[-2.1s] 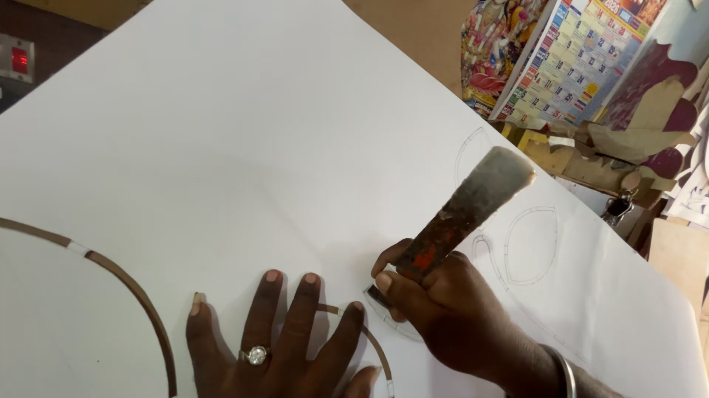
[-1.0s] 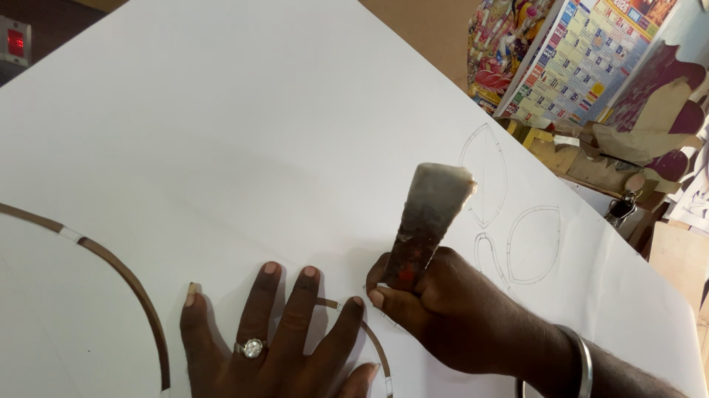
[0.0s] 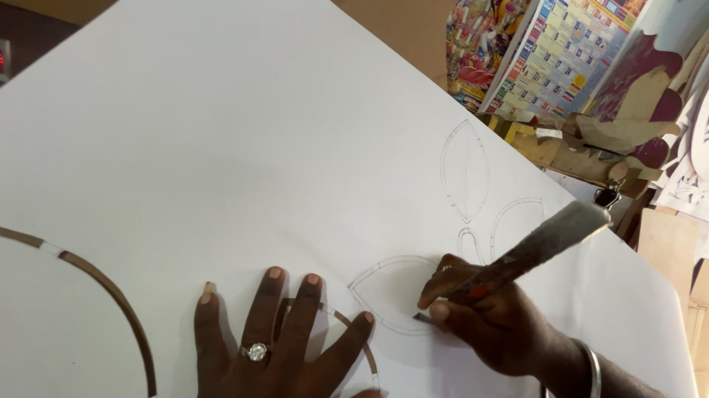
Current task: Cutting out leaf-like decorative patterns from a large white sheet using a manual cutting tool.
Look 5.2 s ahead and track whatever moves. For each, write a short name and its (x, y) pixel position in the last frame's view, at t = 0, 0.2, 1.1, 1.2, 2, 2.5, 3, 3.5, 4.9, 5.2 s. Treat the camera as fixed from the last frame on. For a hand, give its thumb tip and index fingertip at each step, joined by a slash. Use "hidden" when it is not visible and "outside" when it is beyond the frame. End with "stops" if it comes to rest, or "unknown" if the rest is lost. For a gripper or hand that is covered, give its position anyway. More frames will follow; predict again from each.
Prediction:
flat metal cutting knife: (515, 261) (508, 258) (460, 255) (453, 252) (419, 250) (417, 256) (419, 261) (420, 274) (427, 290) (429, 277)
left hand: (378, 394)/(360, 316) (362, 378)/(362, 325) outside/(362, 331) outside/(361, 332) outside/(361, 330) outside/(360, 328) outside/(360, 328) outside/(357, 326) outside/(352, 326) outside/(349, 327)
right hand: (434, 310)/(427, 309) (429, 308)/(424, 306) (393, 316)/(391, 315) (388, 313)/(394, 316) (385, 315)/(398, 318) (390, 325)/(398, 321) (397, 328)/(414, 324) (406, 336)/(416, 330) (435, 335)/(461, 324) (432, 334)/(460, 327)

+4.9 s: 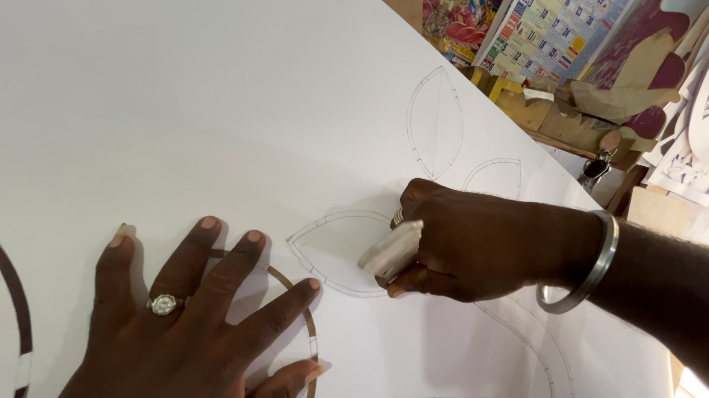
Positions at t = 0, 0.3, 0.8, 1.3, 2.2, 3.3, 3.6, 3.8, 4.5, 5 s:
flat metal cutting knife: (391, 252) (394, 238) (410, 196) (403, 201) (365, 201) (365, 230) (366, 236) (370, 248) (386, 262) (413, 292)
left hand: (310, 374)/(304, 290) (311, 377)/(302, 291) (315, 368)/(306, 291) (322, 387)/(306, 300) (317, 383)/(303, 294) (314, 380)/(304, 290) (310, 378)/(304, 290) stops
right hand: (397, 298)/(427, 286) (395, 298)/(426, 289) (341, 274)/(345, 281) (330, 273)/(338, 278) (329, 278)/(358, 285) (351, 295)/(374, 286) (357, 299)/(377, 286) (364, 305)/(376, 300) (382, 301)/(379, 285) (412, 297)/(404, 299)

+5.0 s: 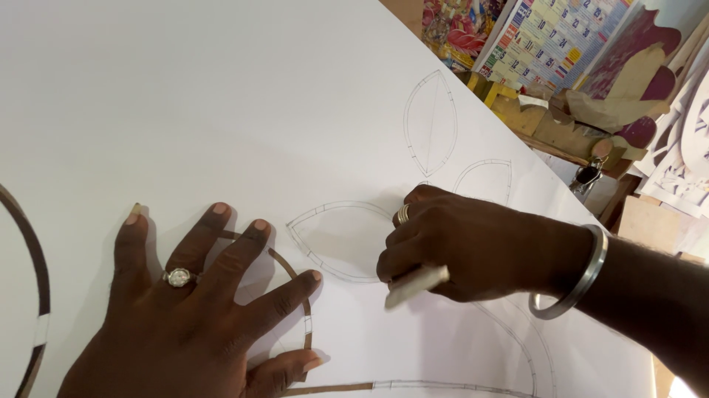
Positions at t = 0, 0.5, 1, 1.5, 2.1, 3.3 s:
flat metal cutting knife: (415, 285) (484, 219) (468, 210) (467, 217) (471, 247) (498, 244)
left hand: (311, 361)/(305, 278) (310, 348)/(304, 269) (314, 349)/(304, 267) (316, 347)/(309, 268) (362, 286)/(359, 249) (304, 302)/(301, 283)
right hand: (414, 291)/(406, 292) (406, 254)/(403, 257) (401, 256)/(399, 268) (398, 256)/(397, 264) (392, 272)/(385, 264) (421, 256)/(411, 247)

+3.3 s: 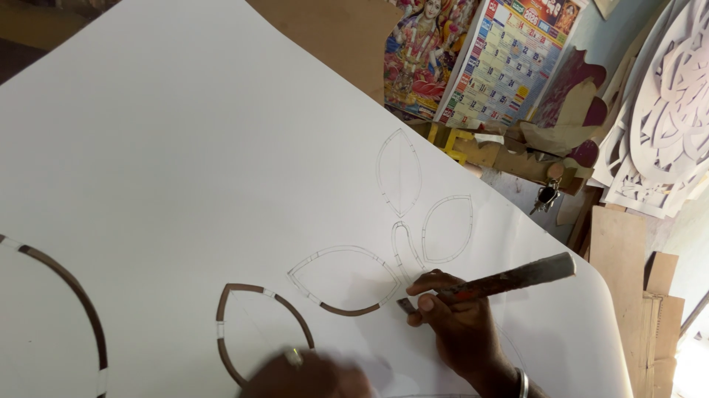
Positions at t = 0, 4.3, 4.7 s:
flat metal cutting knife: (490, 285) (525, 396) (514, 382)
right hand: (422, 298)/(414, 290) (449, 373)/(444, 364) (431, 357)/(427, 356)

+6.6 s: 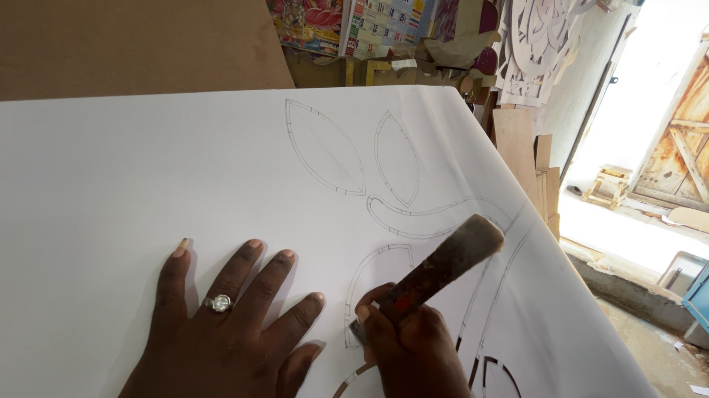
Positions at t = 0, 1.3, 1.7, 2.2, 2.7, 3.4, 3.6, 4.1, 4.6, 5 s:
flat metal cutting knife: (432, 275) (444, 280) (438, 272) (428, 276) (425, 281) (449, 283) (440, 279) (458, 299) (456, 320) (461, 344)
left hand: (310, 350)/(305, 299) (312, 346)/(307, 297) (310, 349)/(307, 298) (312, 347)/(306, 296) (311, 344)/(303, 294) (311, 346)/(307, 298) (312, 353)/(309, 303) (313, 364)/(310, 309) (310, 349)/(321, 320) (320, 339)/(313, 328)
right hand: (361, 308)/(363, 312) (363, 296)/(366, 301) (361, 297)/(362, 304) (357, 315)/(357, 318) (354, 324)/(357, 331) (366, 304)/(371, 305) (361, 305)/(364, 309) (370, 312)/(368, 308) (366, 328)/(368, 321) (363, 356)/(363, 341)

